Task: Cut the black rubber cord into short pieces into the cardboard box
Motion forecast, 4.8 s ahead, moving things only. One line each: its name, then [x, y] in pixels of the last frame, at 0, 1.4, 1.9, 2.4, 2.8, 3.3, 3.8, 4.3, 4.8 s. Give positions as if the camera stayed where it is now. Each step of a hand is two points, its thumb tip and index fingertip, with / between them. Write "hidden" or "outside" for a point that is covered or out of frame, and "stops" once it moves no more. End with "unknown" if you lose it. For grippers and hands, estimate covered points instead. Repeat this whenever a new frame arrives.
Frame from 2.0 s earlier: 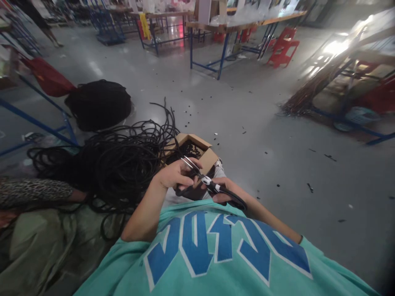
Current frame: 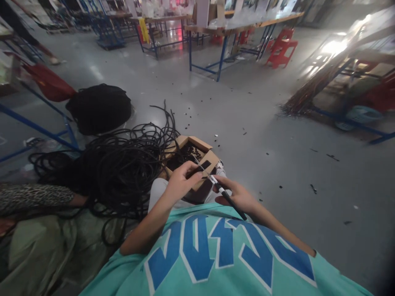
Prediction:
black-handled scissors: [217, 185] [216, 194] [222, 188] [232, 187] [228, 183] [220, 186] [220, 187] [217, 192] [216, 195]
black rubber cord: [197, 169] [195, 179] [187, 162] [179, 138] [188, 151] [195, 164] [203, 171] [200, 174] [197, 178]
left hand: [202, 173]/[201, 173] [199, 192]/[208, 176] [193, 171]/[198, 159] [187, 134]/[179, 122] [193, 151]/[192, 146] [197, 168]/[197, 165] [207, 175]/[203, 174] [203, 182]/[207, 162] [199, 187]/[206, 175]
right hand: [216, 199]/[207, 178] [218, 212]/[209, 204] [218, 202]/[209, 192] [228, 198]/[221, 187] [223, 194]/[217, 184] [219, 198]/[211, 178] [218, 200]/[210, 180] [219, 205]/[207, 193] [217, 211]/[206, 203]

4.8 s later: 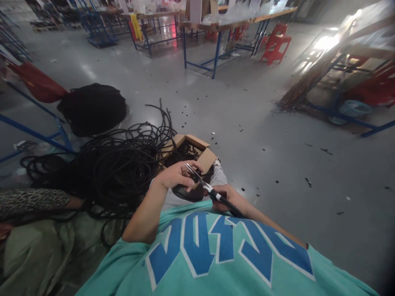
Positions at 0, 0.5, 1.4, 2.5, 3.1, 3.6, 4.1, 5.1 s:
black-handled scissors: [213, 192] [213, 192] [224, 187] [215, 185] [215, 186] [215, 185] [213, 192] [214, 192]
black rubber cord: [193, 176] [192, 175] [176, 137] [193, 164] [197, 169] [198, 169] [193, 177] [192, 180]
left hand: [195, 185]/[202, 172] [193, 185]/[200, 171] [184, 127]/[182, 129] [197, 169]/[192, 167] [202, 174]/[194, 171] [204, 176]/[196, 173] [198, 187]/[202, 162] [195, 190]/[205, 173]
right hand: [214, 207]/[203, 200] [213, 208]/[206, 201] [220, 199]/[215, 190] [212, 198]/[207, 178] [211, 199]/[205, 178] [210, 199]/[205, 179] [213, 206]/[202, 193] [214, 208]/[207, 201]

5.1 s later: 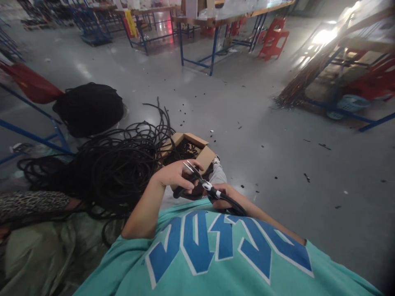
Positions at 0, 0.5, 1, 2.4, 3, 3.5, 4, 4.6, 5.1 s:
black-handled scissors: [212, 191] [212, 193] [213, 190] [220, 191] [218, 191] [222, 193] [218, 190] [215, 193] [214, 189]
black rubber cord: [190, 179] [189, 182] [191, 181] [195, 181] [201, 179] [199, 178] [198, 174] [199, 175] [201, 174]
left hand: [193, 190]/[203, 172] [191, 192]/[200, 178] [194, 190]/[201, 176] [199, 193]/[210, 173] [204, 184]/[211, 173] [203, 182]/[211, 175] [198, 176]/[203, 168] [200, 178]/[204, 170] [201, 177]/[201, 174]
right hand: [213, 207]/[206, 200] [212, 209]/[207, 202] [214, 208]/[206, 198] [221, 208]/[212, 200] [222, 210]/[214, 201] [221, 213]/[216, 203] [218, 208]/[210, 198] [211, 208]/[206, 195] [214, 205]/[209, 195]

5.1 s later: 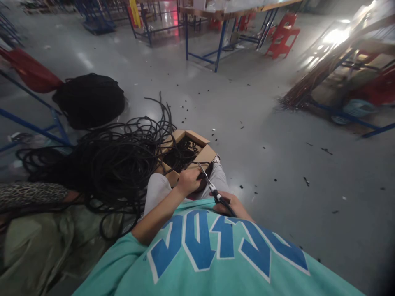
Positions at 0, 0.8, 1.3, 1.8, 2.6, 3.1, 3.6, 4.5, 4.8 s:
black-handled scissors: [214, 192] [218, 193] [223, 190] [229, 190] [226, 186] [222, 189] [218, 185] [216, 188] [217, 190]
black rubber cord: [202, 175] [195, 171] [190, 162] [180, 141] [184, 165] [186, 164] [192, 165] [196, 169] [196, 170]
left hand: [201, 177]/[202, 175] [199, 173]/[205, 164] [195, 163]/[196, 158] [186, 140]/[184, 133] [189, 167]/[189, 166] [189, 167]/[188, 163] [194, 168]/[193, 167] [198, 173]/[198, 171] [196, 173]/[198, 171]
right hand: [214, 208]/[209, 197] [220, 211]/[212, 200] [220, 207]/[212, 196] [225, 203]/[218, 191] [223, 197]/[221, 182] [221, 200]/[214, 183] [219, 198]/[210, 179] [219, 202]/[206, 189] [217, 203]/[206, 193]

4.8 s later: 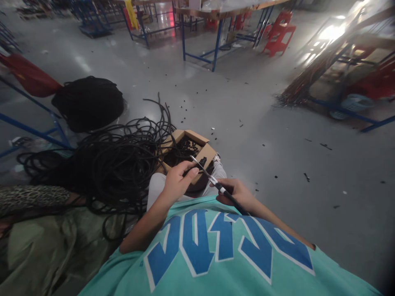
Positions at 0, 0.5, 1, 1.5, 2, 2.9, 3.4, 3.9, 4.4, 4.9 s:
black-handled scissors: [218, 185] [218, 184] [217, 182] [217, 181] [214, 179] [223, 175] [228, 179] [217, 180] [214, 181] [215, 183]
black rubber cord: [196, 166] [199, 167] [198, 166] [199, 164] [194, 164] [175, 143] [171, 138] [184, 160] [195, 165] [195, 167]
left hand: [196, 169]/[198, 168] [198, 168]/[200, 174] [203, 170]/[199, 170] [197, 167]/[201, 167] [196, 166]/[196, 154] [182, 144]/[179, 135] [176, 140]/[173, 133] [188, 161]/[187, 159] [195, 168]/[196, 168] [196, 172]/[196, 171]
right hand: [218, 198]/[207, 189] [215, 197]/[204, 179] [218, 194]/[206, 183] [215, 192]/[204, 174] [213, 192]/[204, 183] [220, 187]/[212, 178] [224, 189]/[218, 179] [214, 192]/[206, 175] stops

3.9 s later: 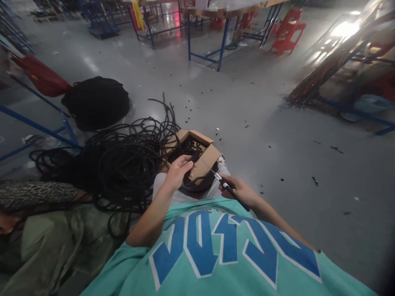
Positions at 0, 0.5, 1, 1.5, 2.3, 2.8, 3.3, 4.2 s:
black-handled scissors: [223, 183] [221, 184] [222, 185] [222, 184] [220, 190] [222, 191] [231, 188] [229, 181]
black rubber cord: [191, 161] [202, 167] [202, 168] [202, 167] [198, 178] [196, 175] [180, 143] [192, 148]
left hand: [194, 162]/[193, 160] [202, 170]/[202, 170] [203, 173]/[202, 172] [203, 171]/[203, 171] [205, 189]/[211, 174] [198, 186]/[205, 173] [187, 146]/[187, 141] [194, 147]/[193, 141]
right hand: [220, 194]/[212, 177] [219, 195]/[210, 176] [220, 197]/[210, 178] [223, 197]/[211, 182] [222, 207]/[210, 193] [225, 208]/[216, 201] [229, 201]/[222, 192] [226, 191]/[220, 183]

